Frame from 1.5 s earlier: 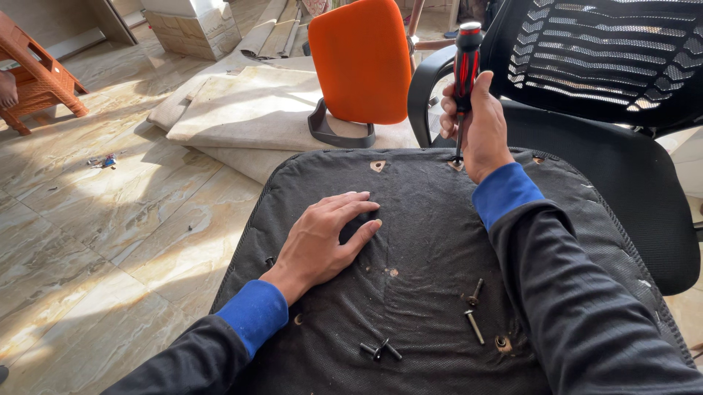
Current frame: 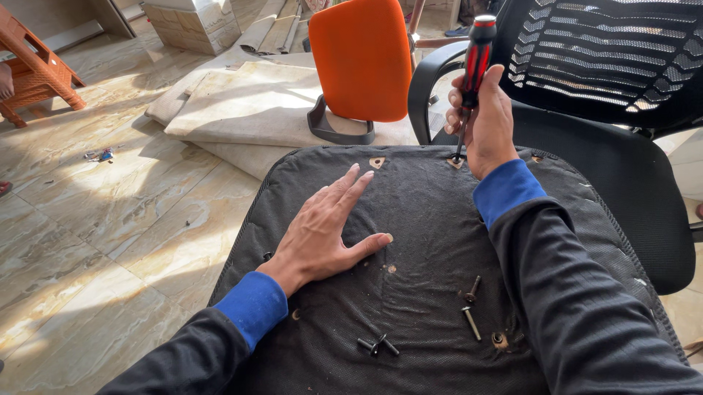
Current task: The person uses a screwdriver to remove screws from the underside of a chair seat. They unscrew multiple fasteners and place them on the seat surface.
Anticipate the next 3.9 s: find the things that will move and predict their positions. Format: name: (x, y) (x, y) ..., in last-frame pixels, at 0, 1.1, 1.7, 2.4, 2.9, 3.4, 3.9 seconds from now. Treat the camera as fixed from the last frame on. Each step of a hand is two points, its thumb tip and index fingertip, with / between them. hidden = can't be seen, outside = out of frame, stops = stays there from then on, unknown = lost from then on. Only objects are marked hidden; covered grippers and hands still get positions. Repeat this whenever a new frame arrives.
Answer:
red and black screwdriver: (472, 79) (469, 78) (486, 74) (484, 73) (485, 77) (481, 70) (487, 69)
left hand: (388, 242)/(367, 173) (409, 231)/(395, 186) (407, 227)/(394, 188) (408, 225)/(394, 189) stops
right hand: (501, 65)/(461, 83) (494, 65)/(456, 82) (517, 64)/(478, 81) (513, 64)/(474, 81) (523, 64)/(473, 86) (510, 64)/(470, 81) (518, 62)/(474, 79)

